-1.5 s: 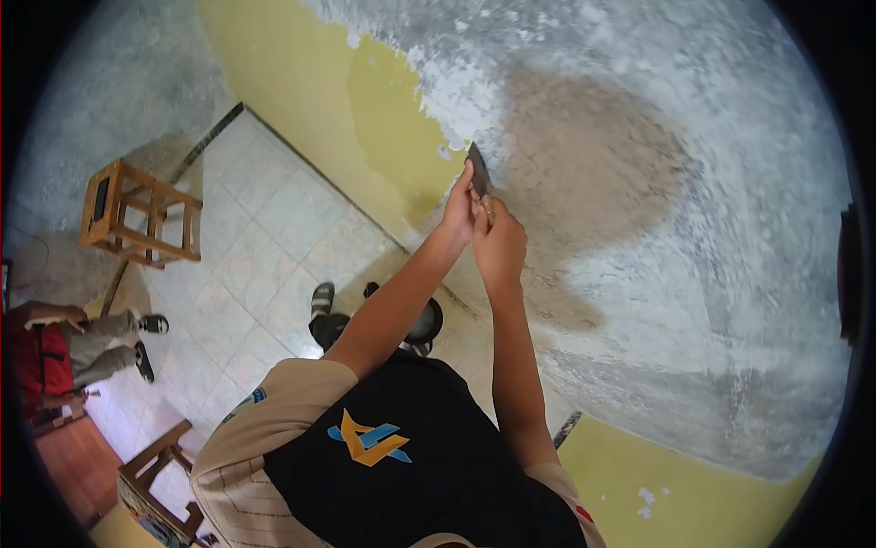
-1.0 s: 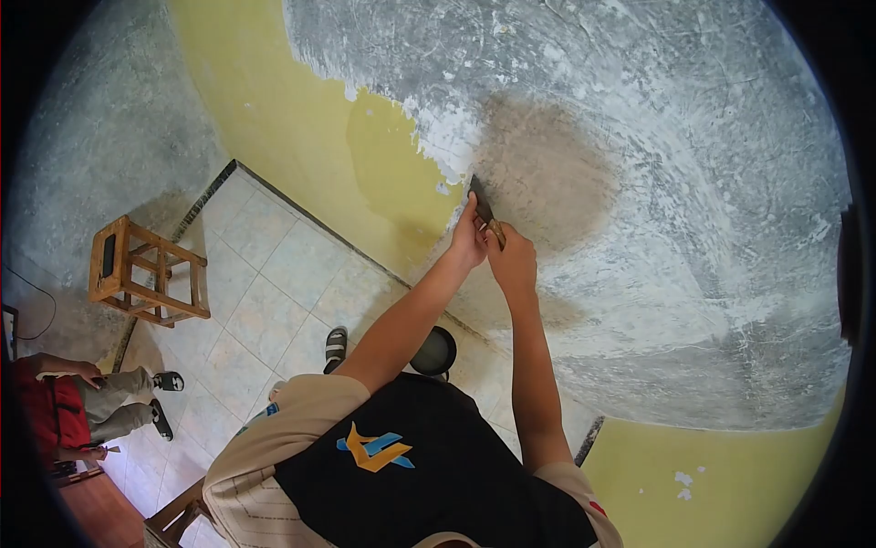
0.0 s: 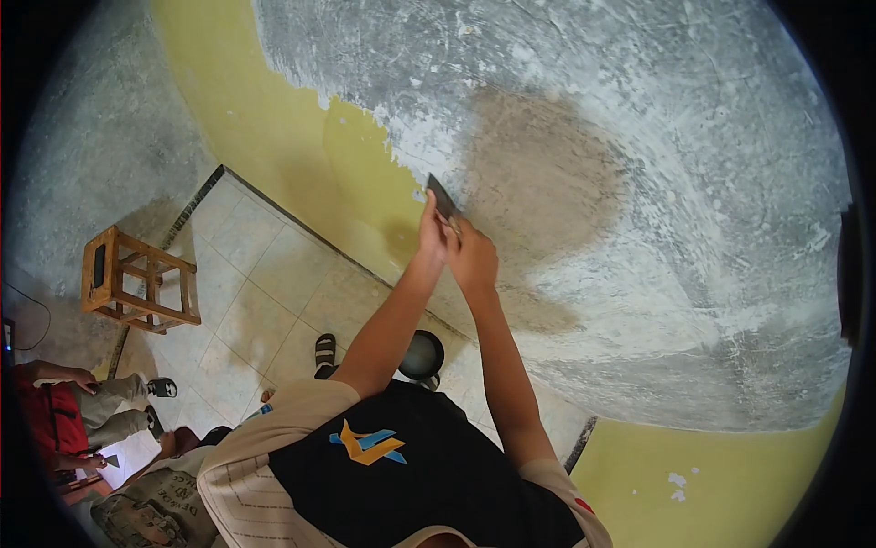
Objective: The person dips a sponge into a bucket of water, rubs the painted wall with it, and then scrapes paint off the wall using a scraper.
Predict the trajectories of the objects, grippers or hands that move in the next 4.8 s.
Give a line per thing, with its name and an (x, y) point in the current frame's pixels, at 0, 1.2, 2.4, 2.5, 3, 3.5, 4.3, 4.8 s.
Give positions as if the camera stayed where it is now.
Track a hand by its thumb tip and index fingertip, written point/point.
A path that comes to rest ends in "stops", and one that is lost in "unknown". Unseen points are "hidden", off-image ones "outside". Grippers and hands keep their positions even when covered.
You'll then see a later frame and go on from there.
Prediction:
metal paint scraper with wooden handle: (446, 208) (455, 219) (451, 218) (449, 218) (455, 224) (448, 224) stops
left hand: (432, 189)/(446, 202) (439, 200)/(452, 213) (436, 202)/(448, 215) (435, 202)/(446, 215) (437, 208)/(449, 223) (435, 210)/(445, 224) stops
right hand: (454, 232)/(460, 220) (460, 243)/(464, 232) (455, 241)/(460, 235) stops

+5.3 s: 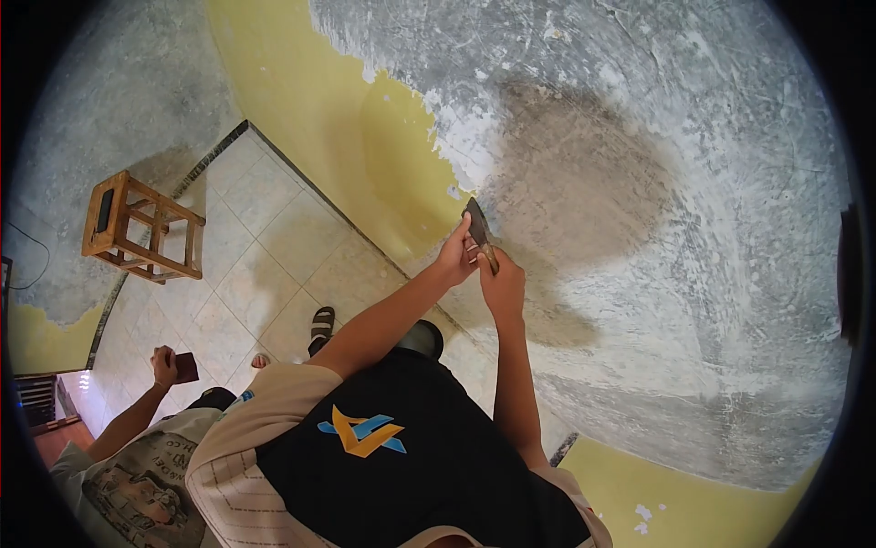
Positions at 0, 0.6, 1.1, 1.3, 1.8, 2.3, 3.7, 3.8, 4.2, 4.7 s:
left hand: (465, 212)/(469, 236) (465, 212)/(475, 233) (469, 214)/(481, 233) (466, 215)/(475, 233) (464, 212)/(465, 234) (467, 215)/(474, 236) (479, 212)/(487, 233) (476, 209)/(485, 229) (475, 208)/(490, 224) (480, 202)/(494, 224)

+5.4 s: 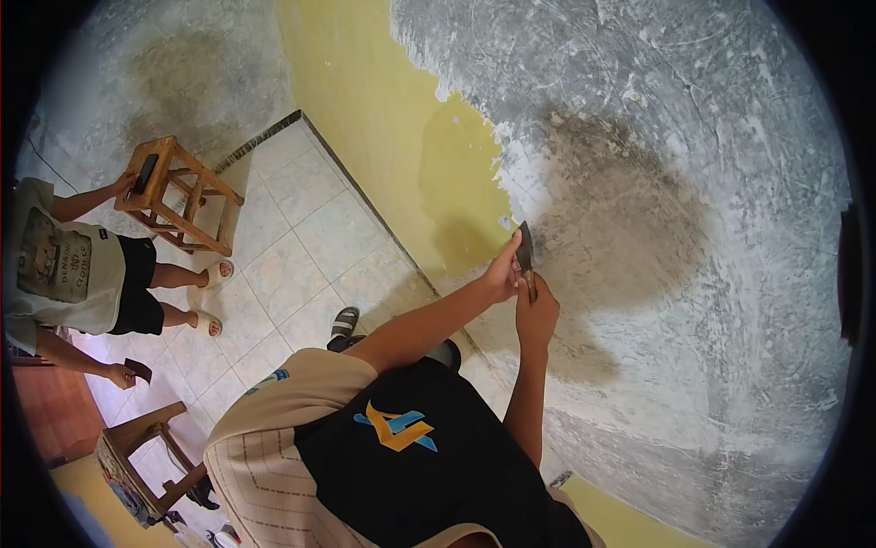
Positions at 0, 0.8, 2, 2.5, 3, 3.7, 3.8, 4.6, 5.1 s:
metal paint scraper with wooden handle: (526, 260) (525, 270) (518, 266) (518, 257) (514, 262) (507, 256) (507, 258) stops
right hand: (524, 282)/(530, 272) (522, 290)/(528, 281) (513, 283)/(519, 275) (514, 278)/(518, 272) (507, 279)/(513, 271) (501, 274)/(499, 267) stops

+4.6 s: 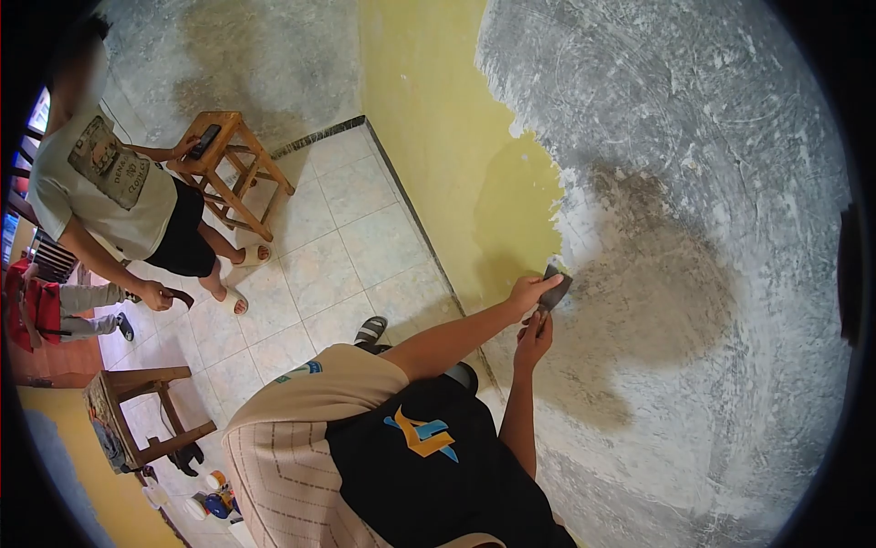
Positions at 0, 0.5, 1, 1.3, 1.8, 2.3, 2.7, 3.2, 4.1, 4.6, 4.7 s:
metal paint scraper with wooden handle: (549, 300) (549, 302) (547, 304) (547, 305) (557, 299) (557, 308) (548, 320) (553, 308) (548, 311) (563, 318) (563, 307)
left hand: (559, 276)/(554, 291) (558, 277)/(554, 293) (556, 282)/(551, 298) (557, 283)/(552, 298) (560, 275)/(559, 291) (565, 285)/(560, 300) (558, 296)/(552, 313) (559, 284)/(555, 302) (559, 289)/(550, 309) (566, 288)/(567, 306) (564, 279)/(568, 299)
right hand: (539, 312)/(537, 307) (537, 315)/(538, 308) (535, 318)/(536, 312) (535, 318)/(536, 312) (548, 314)/(550, 308) (546, 323)/(547, 316) (537, 332)/(538, 326) (543, 322)/(546, 316) (537, 324)/(536, 318) (558, 330)/(561, 326) (561, 323)/(564, 320)

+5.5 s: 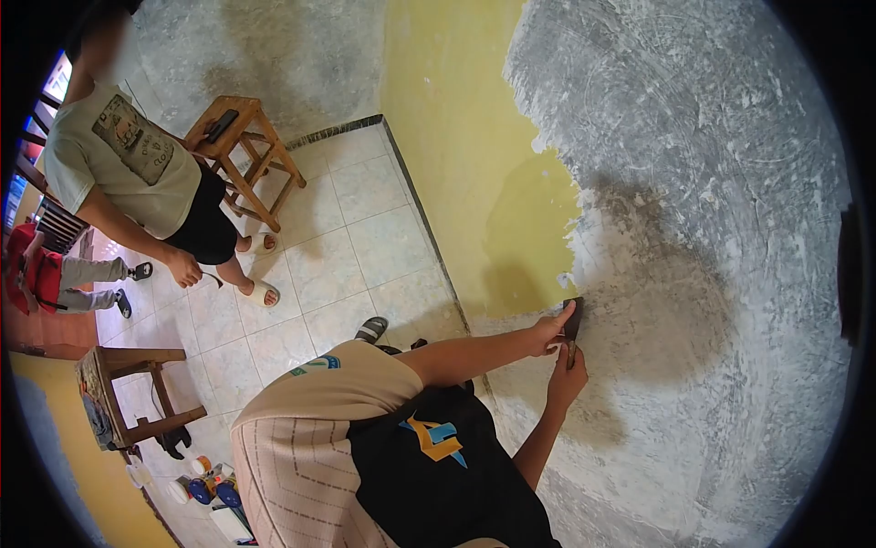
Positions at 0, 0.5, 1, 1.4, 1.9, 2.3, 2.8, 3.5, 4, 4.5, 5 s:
metal paint scraper with wooden handle: (571, 332) (572, 331) (572, 332) (574, 333) (575, 334) (570, 319) (568, 333) (568, 337) (567, 333) (565, 331) (562, 312)
left hand: (574, 301)/(571, 330) (575, 302)/(572, 329) (575, 301)/(573, 329) (574, 300)/(574, 328) (574, 302)/(572, 328) (566, 289)/(563, 318) (572, 301)/(569, 328) (568, 306)/(572, 333) (567, 303)/(571, 331) (568, 303)/(569, 327) (561, 285)/(559, 306)
right hand: (567, 347)/(570, 344) (565, 347)/(569, 343) (567, 346)/(570, 342) (568, 347)/(572, 342) (569, 347)/(575, 344) (566, 336)/(570, 334) (561, 349)/(567, 343) (564, 352)/(570, 347) (563, 348)/(568, 344) (559, 348)/(570, 339) (555, 332)/(564, 323)

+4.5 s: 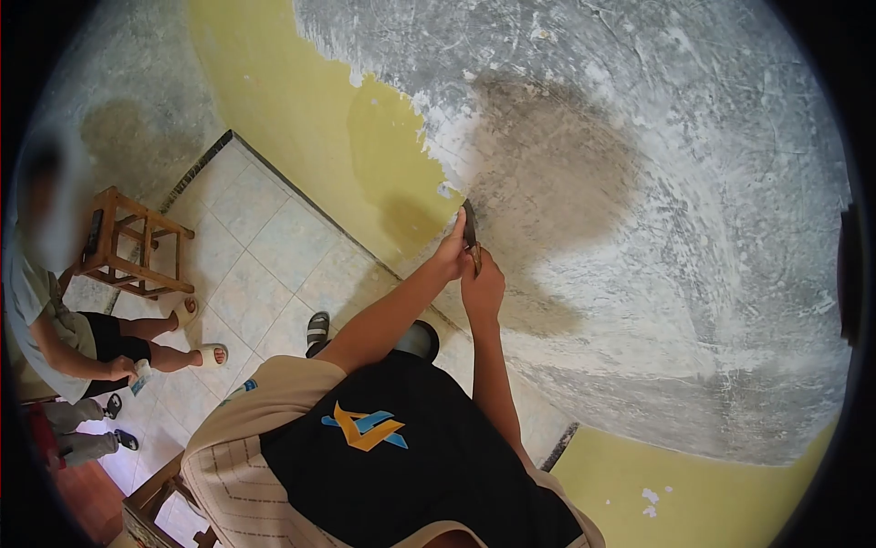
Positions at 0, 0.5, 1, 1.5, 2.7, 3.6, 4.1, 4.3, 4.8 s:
metal paint scraper with wooden handle: (471, 238) (458, 222) (455, 225) (460, 228) (453, 215) (446, 208) (432, 190) (446, 204) (431, 192)
left hand: (461, 210)/(475, 232) (445, 197)/(454, 218) (446, 197)/(458, 219) (449, 197)/(461, 216) (439, 188)/(452, 210) (433, 179)/(444, 201) (416, 162)/(430, 184) (430, 175)/(440, 199) (414, 166)/(432, 185)
right hand: (471, 258)/(478, 244) (458, 245)/(464, 231) (456, 245)/(464, 230) (458, 247)/(467, 230) (454, 234)/(459, 223) (445, 229)/(452, 216) (434, 210)/(440, 197) (446, 223)/(452, 210) (432, 211)/(437, 199)

